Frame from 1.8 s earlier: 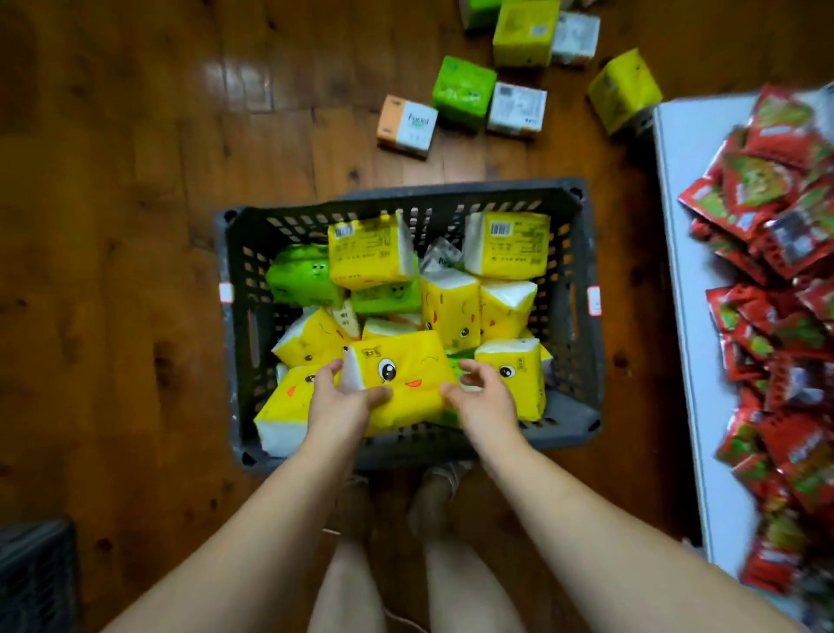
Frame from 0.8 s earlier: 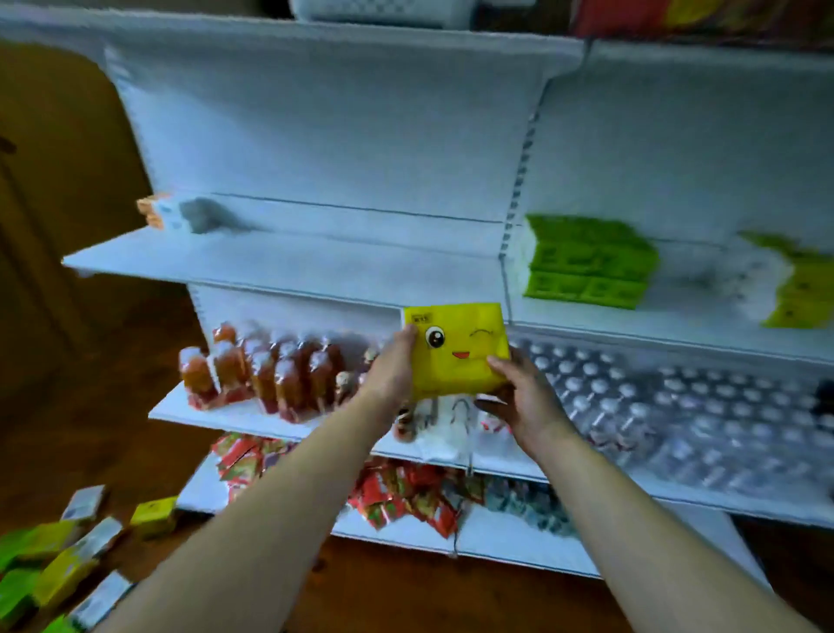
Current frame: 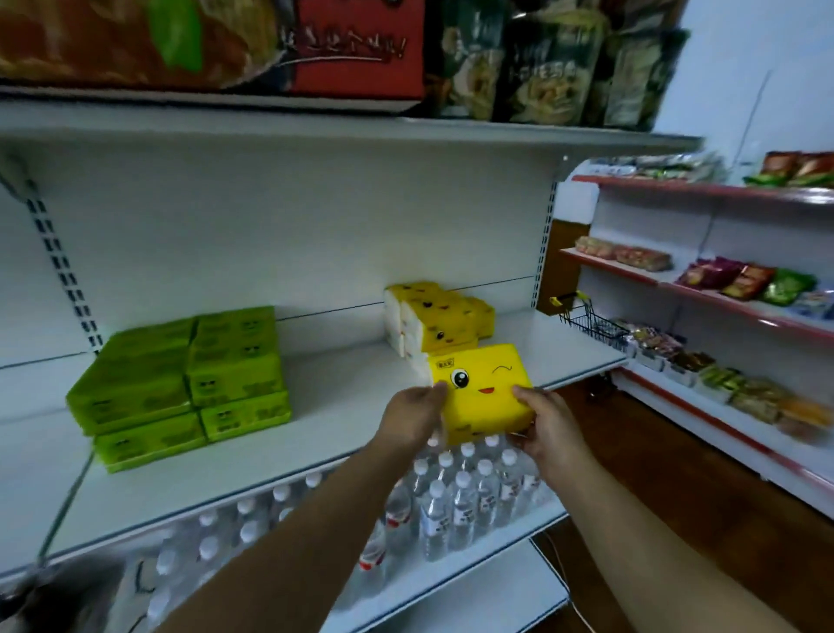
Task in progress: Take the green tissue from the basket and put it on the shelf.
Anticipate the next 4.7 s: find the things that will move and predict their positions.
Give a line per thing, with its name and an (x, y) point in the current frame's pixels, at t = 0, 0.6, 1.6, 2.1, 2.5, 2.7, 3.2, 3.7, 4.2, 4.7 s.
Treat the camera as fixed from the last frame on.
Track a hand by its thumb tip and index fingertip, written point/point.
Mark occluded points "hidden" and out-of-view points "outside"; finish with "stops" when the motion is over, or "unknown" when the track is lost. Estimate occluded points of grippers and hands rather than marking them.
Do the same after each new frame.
yellow winking-face tissue pack: (481, 390) (512, 274) (463, 289) stops
left hand: (442, 380)/(450, 408) (484, 269)/(478, 266) (449, 281)/(437, 276) (335, 266)/(334, 266) outside unknown
right hand: (510, 388)/(515, 386) (532, 272)/(529, 275) (480, 285)/(482, 283) (374, 252)/(372, 251) outside unknown

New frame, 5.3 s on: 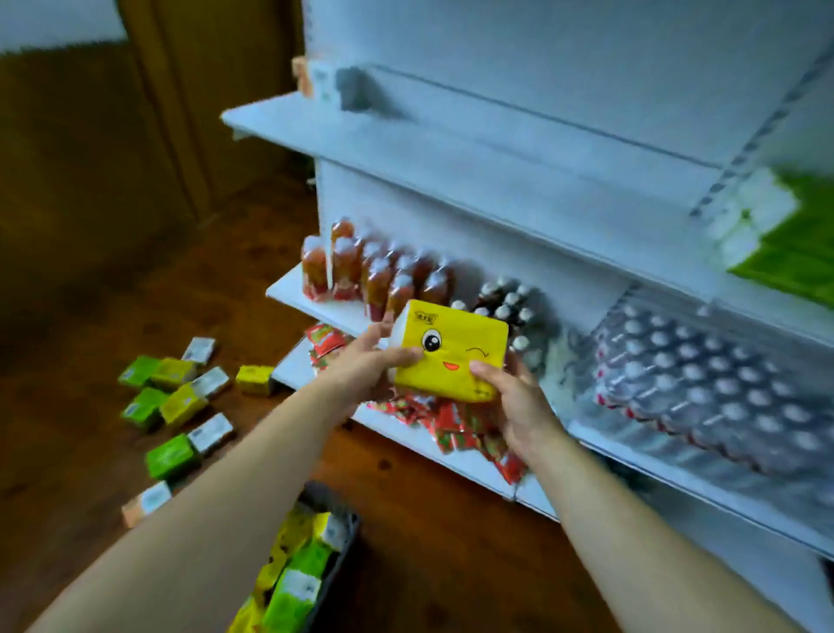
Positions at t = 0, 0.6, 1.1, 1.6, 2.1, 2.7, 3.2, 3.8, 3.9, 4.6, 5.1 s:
yellow winking-face tissue pack: (450, 352) outside outside outside outside outside outside stops
left hand: (419, 353)/(412, 337) outside outside outside outside outside outside (333, 495)/(309, 475) (244, 537)/(217, 519) (211, 621)/(207, 616) (240, 590)/(235, 583)
right hand: (461, 368)/(474, 349) outside outside outside outside outside outside (382, 432)/(380, 428) (303, 458)/(294, 457) (264, 538)/(267, 527) (254, 589)/(273, 553)

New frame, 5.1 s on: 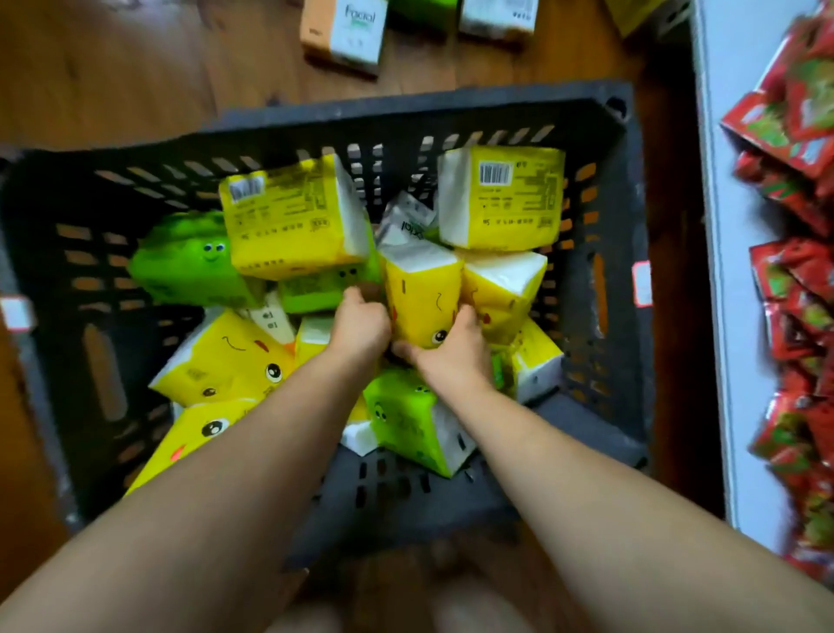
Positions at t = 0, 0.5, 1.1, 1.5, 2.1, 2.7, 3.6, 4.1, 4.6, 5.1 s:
yellow winking-face tissue pack: (422, 294) (528, 273) hidden hidden hidden hidden hidden hidden hidden hidden
left hand: (377, 315)/(377, 291) (457, 294)/(444, 308) unknown
right hand: (396, 340)/(452, 313) (508, 369)/(525, 325) unknown

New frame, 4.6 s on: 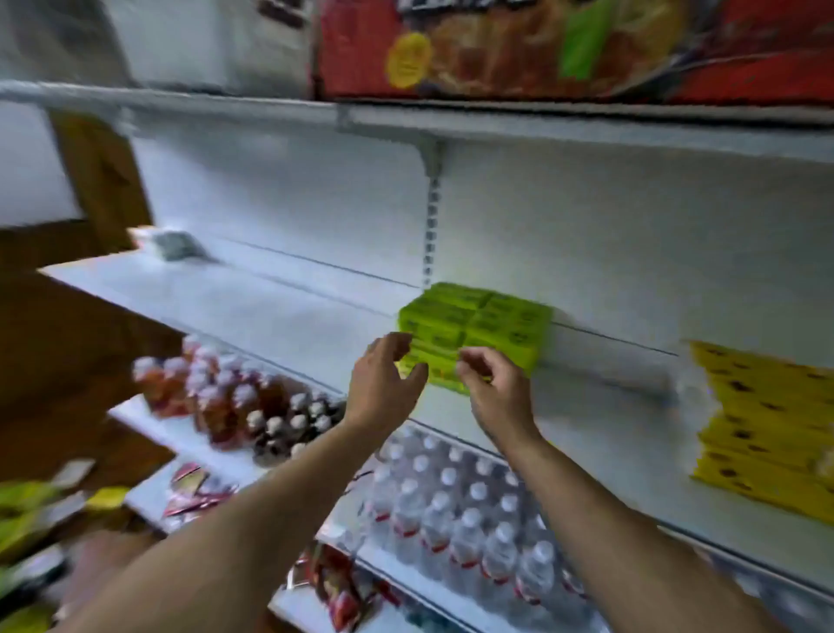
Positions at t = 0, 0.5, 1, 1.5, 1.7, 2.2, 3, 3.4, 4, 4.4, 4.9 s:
yellow winking-face tissue pack: outside outside outside outside outside outside outside (270, 515) (790, 624) outside outside
left hand: (425, 360)/(409, 339) outside outside outside outside outside outside/(7, 448) (254, 476)/(257, 494) (711, 544)/(687, 591) outside outside
right hand: (457, 366)/(455, 357) outside outside outside outside outside outside/(28, 452) (306, 535)/(319, 521) outside outside outside

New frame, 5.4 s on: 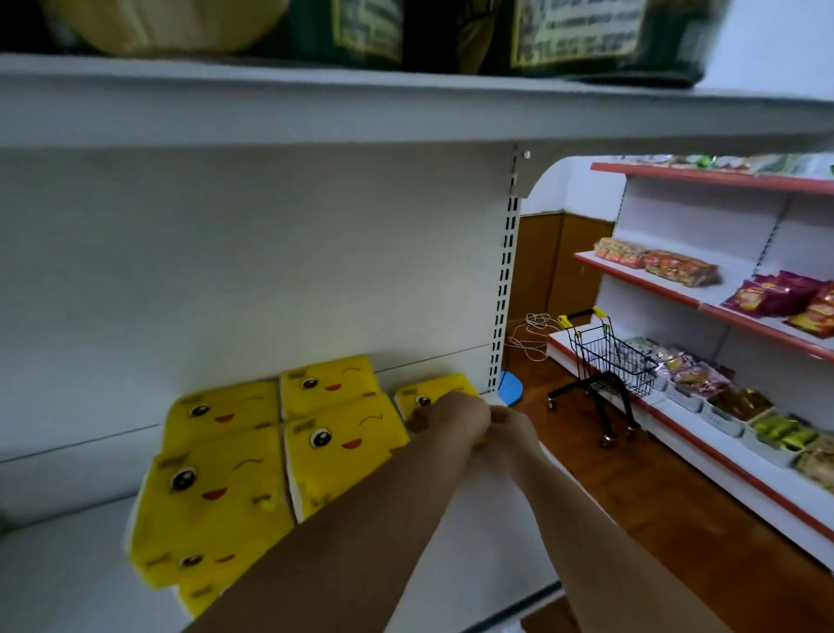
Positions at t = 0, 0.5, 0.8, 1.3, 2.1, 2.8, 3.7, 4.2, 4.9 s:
left hand: (460, 410)/(455, 408) (448, 384)/(441, 383) (353, 336)/(347, 315) unknown
right hand: (477, 426)/(468, 418) (483, 413)/(482, 394) (441, 327)/(430, 311) unknown

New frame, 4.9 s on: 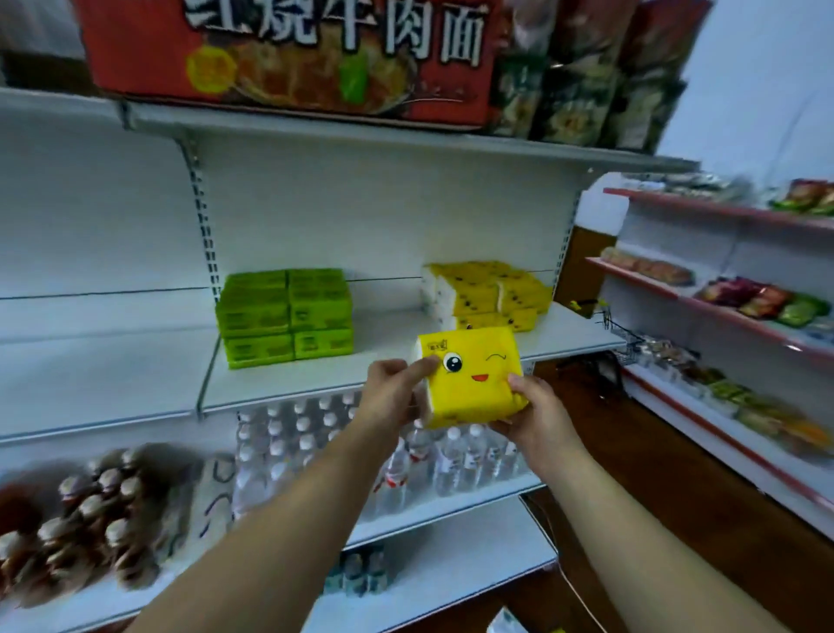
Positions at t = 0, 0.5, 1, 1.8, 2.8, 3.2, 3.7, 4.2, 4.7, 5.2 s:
yellow winking-face tissue pack: (469, 376) (546, 332) (579, 322) (546, 309) hidden hidden hidden hidden hidden hidden
left hand: (442, 354)/(418, 364) (526, 316)/(518, 319) (567, 321)/(561, 319) (569, 323)/(549, 301) (294, 382)/(265, 368) outside unknown
right hand: (503, 376)/(501, 372) (565, 329)/(571, 328) (594, 312)/(601, 316) (559, 306)/(559, 308) (302, 350)/(301, 352) outside unknown

